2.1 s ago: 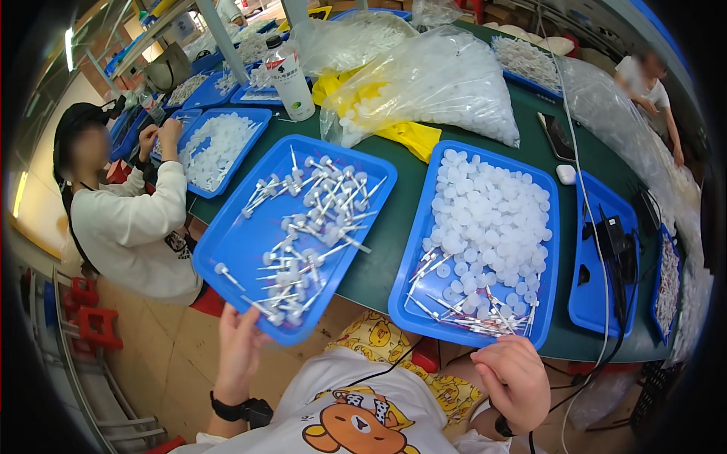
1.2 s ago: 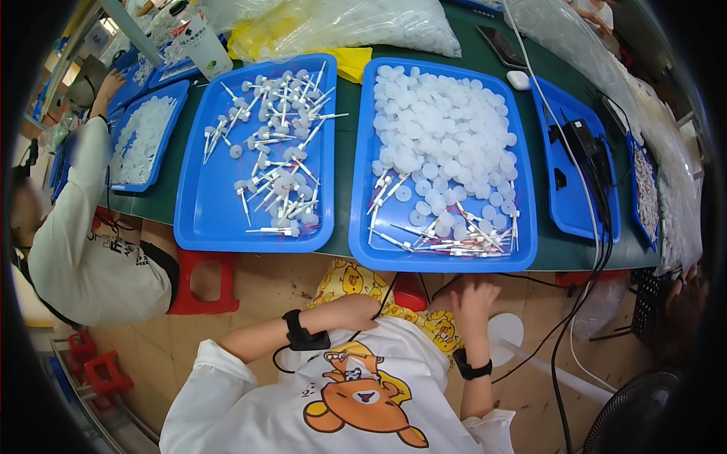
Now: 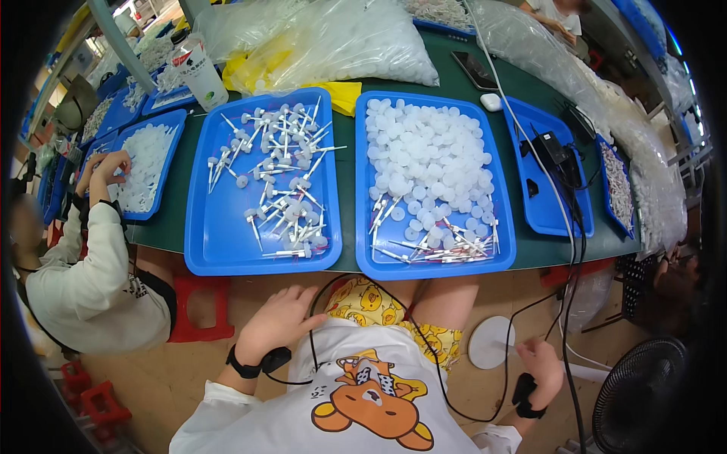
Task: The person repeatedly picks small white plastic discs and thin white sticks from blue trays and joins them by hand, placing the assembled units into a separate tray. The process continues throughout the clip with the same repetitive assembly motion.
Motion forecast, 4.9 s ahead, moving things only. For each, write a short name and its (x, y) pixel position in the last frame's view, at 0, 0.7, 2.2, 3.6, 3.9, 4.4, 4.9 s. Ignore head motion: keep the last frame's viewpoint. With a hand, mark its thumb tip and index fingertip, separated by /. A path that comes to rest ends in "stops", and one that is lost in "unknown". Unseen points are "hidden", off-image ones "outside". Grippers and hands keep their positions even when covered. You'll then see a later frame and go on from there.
white plastic disc: hidden hidden (421, 220) (417, 218) (427, 229) (432, 247) (430, 258)
thin white stick with wires: hidden hidden (489, 210) (474, 222) (460, 241) (461, 255) (455, 261)
left hand: (323, 314)/(315, 288) (360, 232)/(362, 219) (420, 247)/(418, 209) (416, 245)/(415, 209) (424, 253)/(428, 219) (428, 271)/(431, 240) (424, 273)/(429, 245)
right hand: (517, 349)/(525, 346) (426, 263)/(423, 252) (462, 219)/(474, 207) (446, 232)/(459, 215) (436, 242)/(445, 227) (438, 258)/(445, 245) (430, 259)/(432, 257)

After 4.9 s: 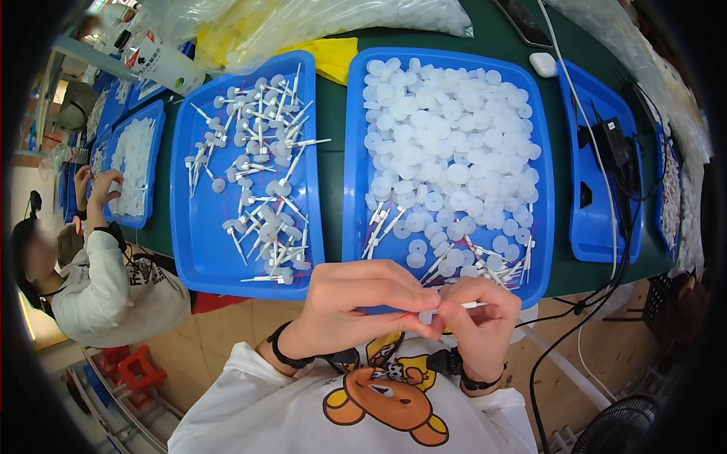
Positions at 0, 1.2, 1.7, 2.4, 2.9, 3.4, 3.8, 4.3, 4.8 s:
white plastic disc: (427, 316) (216, 241) stops
thin white stick with wires: (466, 305) (236, 241) (236, 241) (236, 241) (236, 241) (236, 241) (236, 241) hidden hidden
white plastic disc: hidden hidden hidden (434, 265) (439, 271) (437, 278) (439, 297) (299, 269) (223, 221)
thin white stick with wires: hidden (419, 279) (519, 285) (523, 281) (499, 292) (482, 296) (482, 300) (342, 256) (239, 212)
left hand: (420, 323)/(430, 295) (397, 248)/(408, 216) (415, 248)/(427, 218) (417, 280)/(438, 245) (426, 293)/(443, 253) (426, 302)/(441, 262) (424, 311)/(439, 282) (310, 287)/(290, 253) (309, 244)/(303, 225)
right hand: (432, 305)/(436, 303) (429, 293)/(436, 283) (489, 287)/(498, 271) (494, 280)/(503, 265) (461, 286)/(476, 270) (446, 298)/(461, 280) (449, 304)/(460, 296) (401, 323)/(409, 298) (401, 262)/(387, 231)

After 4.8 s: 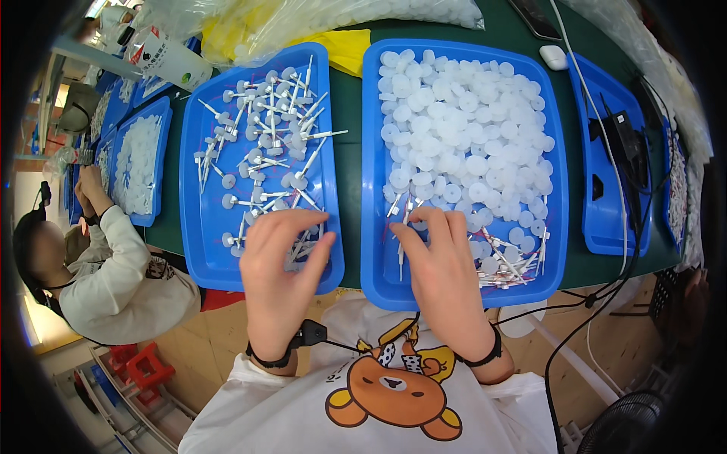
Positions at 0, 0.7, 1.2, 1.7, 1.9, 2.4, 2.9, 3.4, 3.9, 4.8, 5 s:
white plastic disc: hidden hidden hidden (464, 269) (461, 267) (466, 278) (459, 273) (451, 291) (430, 292) hidden hidden
thin white stick with wires: hidden (534, 261) (543, 261) (540, 266) (538, 268) (513, 276) (495, 294) (490, 297) (468, 291) hidden hidden
left hand: (325, 239)/(319, 221) (434, 257)/(446, 221) (443, 248)/(464, 226) (455, 292)/(462, 251) (454, 293)/(460, 250) (455, 301)/(467, 260) (448, 295)/(465, 253) (439, 307)/(455, 269) (414, 309)/(428, 271) (269, 227)/(253, 197) (332, 242)/(340, 220)
right hand: (417, 257)/(403, 225) (528, 263)/(541, 247) (547, 264)/(554, 245) (548, 265)/(550, 246) (545, 269)/(549, 247) (503, 279)/(522, 266) (482, 301)/(498, 286) (471, 300)/(484, 286) (456, 303)/(464, 272) (429, 274)/(421, 246) (411, 279)/(405, 259)

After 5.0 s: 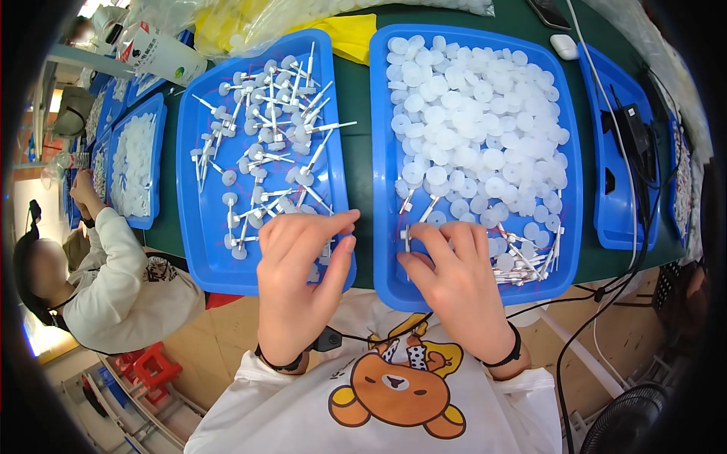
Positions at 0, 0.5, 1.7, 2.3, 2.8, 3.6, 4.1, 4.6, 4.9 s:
white plastic disc: hidden hidden hidden (450, 281) (454, 285) (457, 290) (459, 306) (444, 309) (438, 325)
thin white stick with wires: (408, 244) hidden (566, 300) (538, 311) (541, 314) (533, 311) (511, 311) (497, 315) (485, 311)
left hand: (342, 242)/(350, 219) (334, 236)/(363, 212) (438, 268)/(450, 244) (449, 298)/(457, 266) (451, 308)/(455, 270) (454, 309)/(456, 278) (457, 325)/(462, 293) (447, 342)/(443, 299) (438, 340)/(435, 303)
right hand: (424, 276)/(418, 256) (426, 274)/(418, 258) (527, 290)/(539, 286) (494, 302)/(509, 292) (499, 305)/(517, 294) (482, 308)/(504, 295) (464, 315)/(484, 297) (447, 317)/(464, 301) (435, 321)/(452, 301)

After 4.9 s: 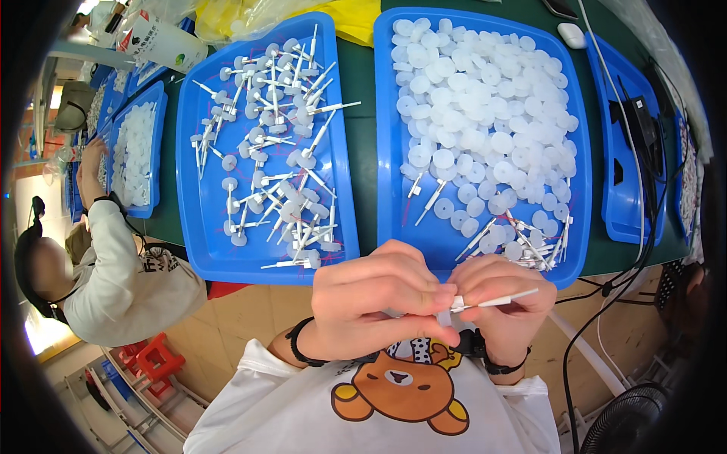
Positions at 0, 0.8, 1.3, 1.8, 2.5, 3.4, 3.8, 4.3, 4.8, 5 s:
white plastic disc: (444, 316) (410, 294) hidden hidden hidden hidden hidden hidden hidden hidden
thin white stick with wires: (495, 301) (452, 290) hidden hidden hidden hidden hidden hidden hidden hidden
white plastic disc: hidden hidden hidden hidden hidden (470, 269) (471, 279) (466, 271) (465, 278) (460, 283)
thin white stick with wires: (431, 202) (431, 202) (431, 202) (431, 202) (547, 255) (580, 278) (576, 271) (530, 292) (494, 286) (483, 288)
left hand: (444, 332)/(442, 292) (416, 320)/(409, 276) (281, 223)/(255, 197) (391, 251)/(398, 238) (444, 230)/(459, 207) (449, 277)/(481, 243) (447, 291)/(482, 257) (455, 295)/(474, 247) (455, 304)/(470, 261) (456, 298)/(470, 262)
right hand: (441, 312)/(459, 290) (477, 293)/(476, 281) (475, 279)/(484, 255) (445, 242)/(438, 204) (545, 256)/(555, 245) (588, 272)/(572, 255) (590, 267)/(574, 247) (510, 294)/(536, 281) (484, 300)/(499, 274) (480, 300)/(492, 276)

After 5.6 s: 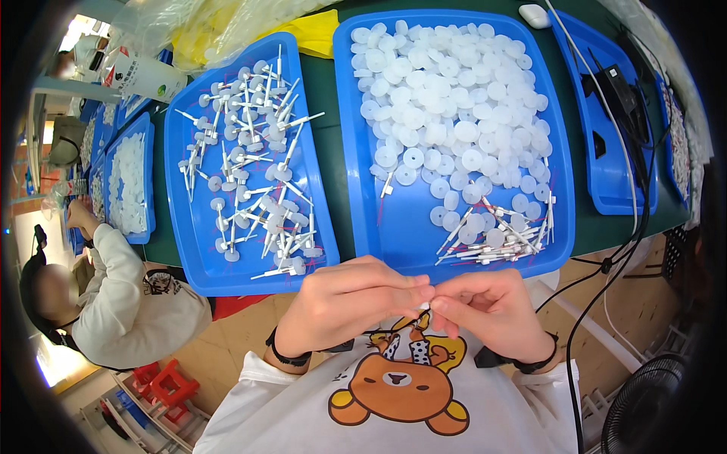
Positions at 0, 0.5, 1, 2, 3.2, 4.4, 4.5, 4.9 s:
white plastic disc: (418, 306) (270, 188) hidden hidden hidden hidden hidden hidden
thin white stick with wires: (432, 305) (299, 186) hidden hidden hidden hidden hidden hidden
white plastic disc: hidden hidden hidden (394, 246) (402, 258) (417, 281) (419, 286) (408, 305)
thin white stick with wires: (386, 184) (386, 184) hidden hidden hidden (435, 285) (435, 289) (424, 300)
left hand: (407, 317)/(418, 292) (262, 235)/(249, 201) (350, 225)/(354, 190) (391, 266)/(389, 222) (400, 275)/(405, 239) (417, 303)/(423, 263) (416, 305)/(423, 269) (410, 320)/(411, 292)
right hand: (436, 307)/(421, 302) (439, 259)/(427, 230) (414, 238)/(405, 225) (454, 268)/(424, 249) (451, 298)/(424, 266) (428, 298)/(440, 272) (427, 299)/(439, 277) (418, 307)/(411, 302)

